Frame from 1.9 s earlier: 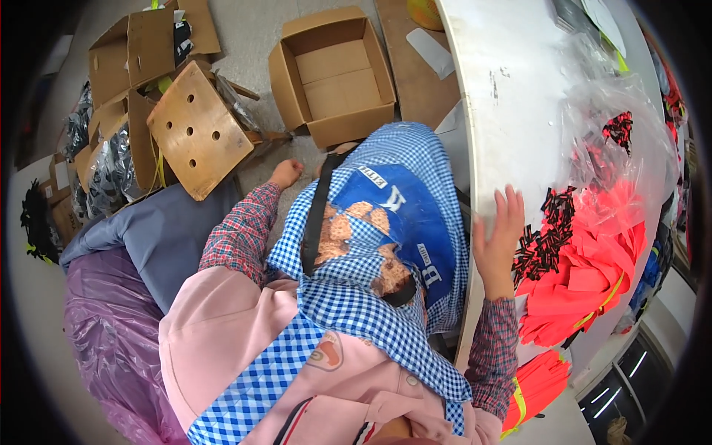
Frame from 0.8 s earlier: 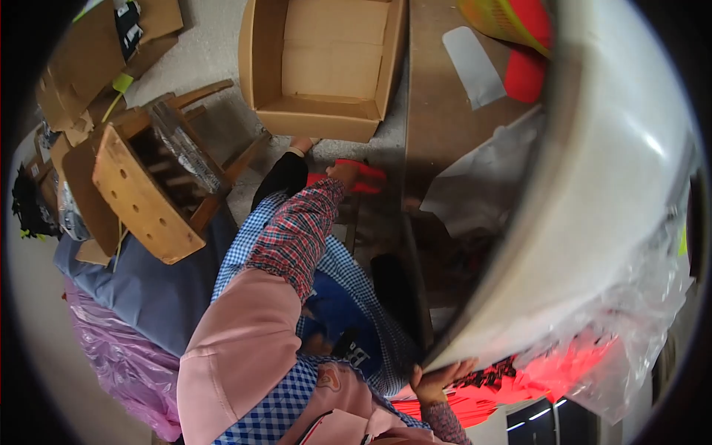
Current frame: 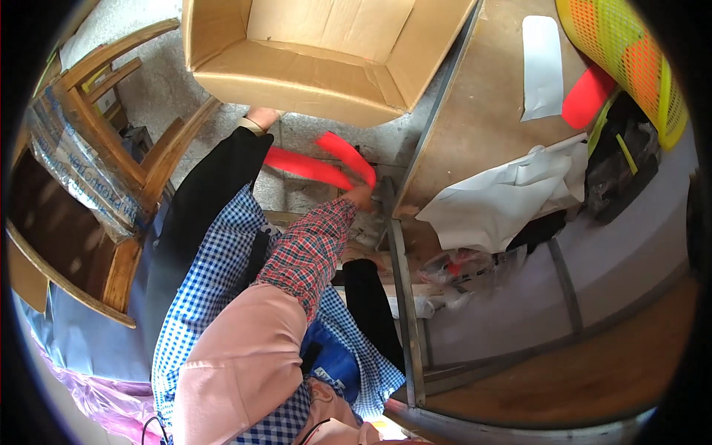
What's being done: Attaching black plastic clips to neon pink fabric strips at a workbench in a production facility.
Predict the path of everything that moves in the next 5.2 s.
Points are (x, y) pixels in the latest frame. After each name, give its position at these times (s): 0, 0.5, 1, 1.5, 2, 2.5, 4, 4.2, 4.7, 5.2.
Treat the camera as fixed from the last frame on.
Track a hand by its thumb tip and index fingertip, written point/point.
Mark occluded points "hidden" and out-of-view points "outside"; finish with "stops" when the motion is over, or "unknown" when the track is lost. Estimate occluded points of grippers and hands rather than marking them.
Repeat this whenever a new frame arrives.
neon pink fabric strip: (337, 174) (411, 223) outside stops
neon pink fabric strip: hidden hidden hidden hidden hidden hidden hidden outside outside (406, 434)
left hand: (369, 211)/(368, 194) (403, 237)/(416, 226) (308, 179)/(305, 141) (342, 105)/(326, 86) (367, 146)/(365, 108) (423, 414)/(428, 406) unknown
right hand: (414, 398)/(451, 389) (414, 401)/(457, 400) (404, 389)/(443, 384) (354, 394)/(356, 387) (366, 334)/(365, 329) (429, 375)/(428, 370) (444, 391)/(447, 387) (454, 392)/(459, 385) (429, 441)/(432, 435) (426, 428)/(418, 429)

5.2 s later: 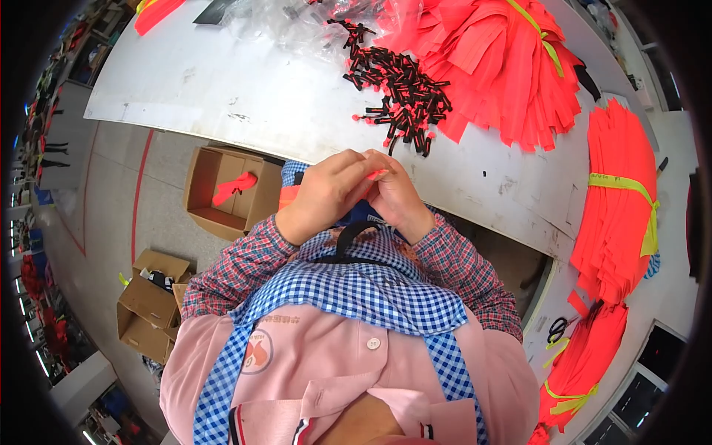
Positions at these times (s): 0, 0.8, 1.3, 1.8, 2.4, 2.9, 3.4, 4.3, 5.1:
neon pink fabric strip: (373, 178) (320, 137) (335, 199) (332, 216) (330, 189) (328, 171) (326, 177) (343, 182) (334, 185)
black plastic clip: hidden (360, 121) (364, 172) (349, 191) (342, 184) (320, 170) (340, 175) (323, 189) (320, 189)
left hand: (369, 178)/(374, 162) (322, 117)/(323, 115) (338, 190)/(341, 177) (339, 207)/(343, 191) (333, 164)/(345, 140) (328, 150)/(344, 129) (338, 157)/(356, 139) (342, 191)/(355, 169) (341, 193)/(356, 177)
right hand: (373, 150)/(366, 161) (365, 132)/(369, 125) (364, 183)/(362, 167) (350, 202)/(349, 186) (359, 173)/(351, 172) (348, 147)/(339, 149) (358, 148)/(347, 152) (352, 185)/(361, 168) (353, 194)/(362, 178)

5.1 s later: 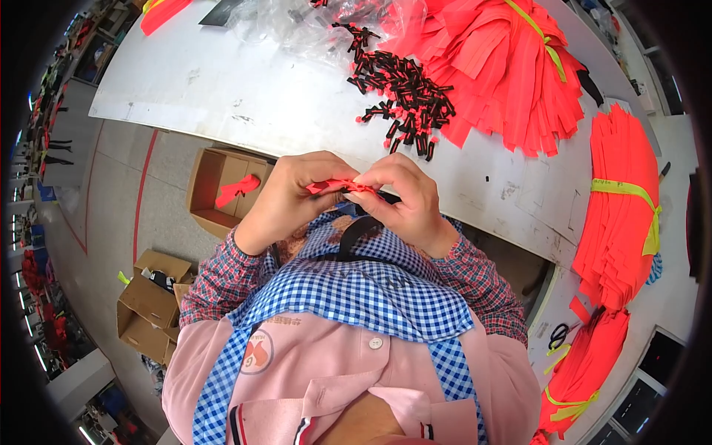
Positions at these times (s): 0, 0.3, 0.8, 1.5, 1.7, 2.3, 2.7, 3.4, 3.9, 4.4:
neon pink fabric strip: (337, 187) (343, 193) (341, 192) (347, 201) (354, 213) (350, 208) (355, 200) (367, 184) (344, 169) (337, 210)
black plastic clip: (323, 191) (321, 191) (326, 199) (329, 210) (332, 221) (325, 216) (330, 206) (343, 185) (349, 165) (343, 155)
left hand: (344, 196)/(359, 179) (345, 199)/(359, 186) (344, 205)/(359, 186) (353, 212)/(364, 195) (361, 225)/(372, 208) (353, 220)/(365, 204) (358, 209)/(368, 194) (358, 195)/(372, 182) (371, 182)/(371, 170) (381, 174)/(373, 180)
right hand: (356, 196)/(364, 180) (356, 200)/(362, 184) (356, 200)/(361, 187) (359, 211)/(368, 195) (366, 224)/(375, 210) (358, 224)/(369, 208) (362, 213)/(372, 197) (368, 197)/(382, 185) (380, 165)/(388, 164) (390, 159)/(387, 163)

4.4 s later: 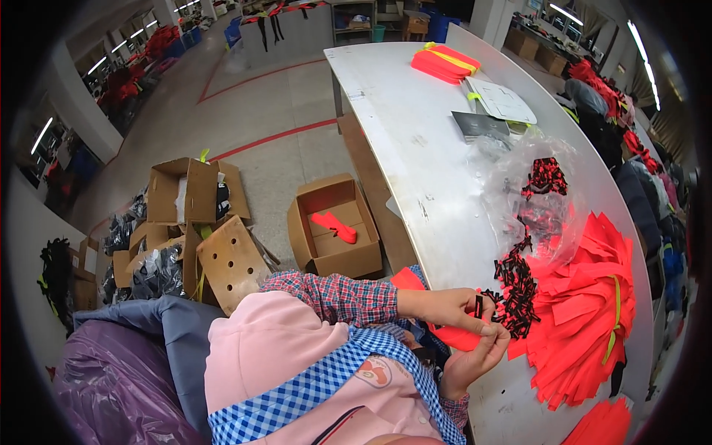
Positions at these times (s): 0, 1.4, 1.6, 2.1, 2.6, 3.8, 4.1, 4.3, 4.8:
neon pink fabric strip: (443, 328) (462, 329) (467, 324) (478, 326) (469, 271) (440, 312) (460, 317) (468, 317) (470, 332)
black plastic clip: (478, 306) (488, 345) (485, 339) (467, 345) (486, 238) hidden hidden hidden hidden
left hand: (490, 333)/(478, 332) (513, 324)/(513, 323) (511, 328)/(509, 326) (486, 345)/(486, 341) (490, 202)/(492, 198) (475, 287)/(478, 279) (470, 319)/(472, 317) (480, 317)/(484, 313) (477, 325)/(489, 319)
right hand: (496, 330)/(489, 331) (509, 335)/(506, 326) (512, 335)/(507, 329) (524, 328)/(512, 325) (451, 325)/(450, 310) (450, 333)/(457, 329) (481, 316)/(480, 313) (484, 318)/(482, 315) (486, 323)/(473, 327)

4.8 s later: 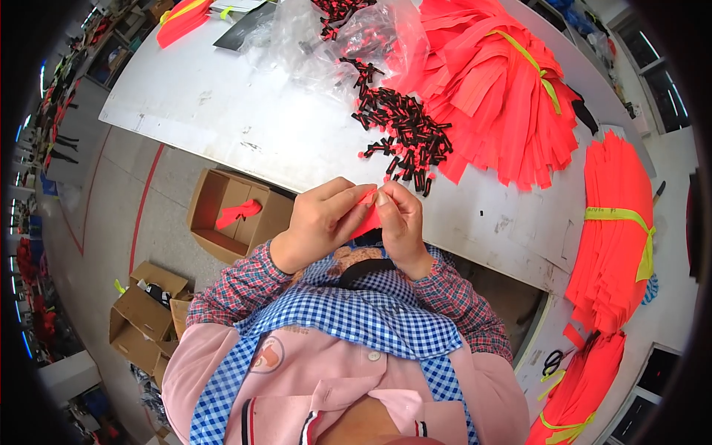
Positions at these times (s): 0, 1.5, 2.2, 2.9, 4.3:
neon pink fabric strip: (368, 217) (355, 194) (357, 212) (346, 215) (342, 226)
black plastic clip: hidden (376, 183) (378, 209) (370, 203) (362, 237)
left hand: (365, 205)/(372, 189) (353, 190)/(364, 170) (361, 204)/(368, 189) (347, 190)/(362, 159) (350, 229)/(367, 205)
right hand: (377, 193)/(369, 206) (386, 172)/(378, 167) (378, 190)/(376, 179) (386, 195)/(380, 188) (368, 217)/(358, 213)

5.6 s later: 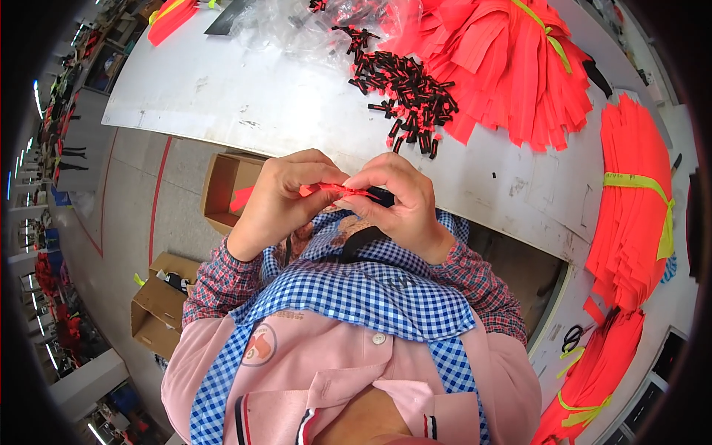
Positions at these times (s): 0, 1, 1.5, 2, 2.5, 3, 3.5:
neon pink fabric strip: (337, 191) (345, 193) (346, 200) (353, 198) (365, 191) (429, 195) (395, 212)
black plastic clip: hidden hidden (352, 218) (358, 215) (373, 209) (306, 218) hidden
left hand: (335, 194)/(347, 180) (346, 195)/(356, 185) (350, 201)/(354, 194) (355, 201)/(362, 191) (384, 194)/(379, 196) (321, 211)/(322, 206) (357, 201)/(354, 187)
right hand: (346, 203)/(352, 184) (350, 200)/(360, 188) (350, 206)/(361, 194) (357, 203)/(368, 193) (387, 185)/(386, 187) (590, 194)/(578, 178) (527, 239)/(534, 237)

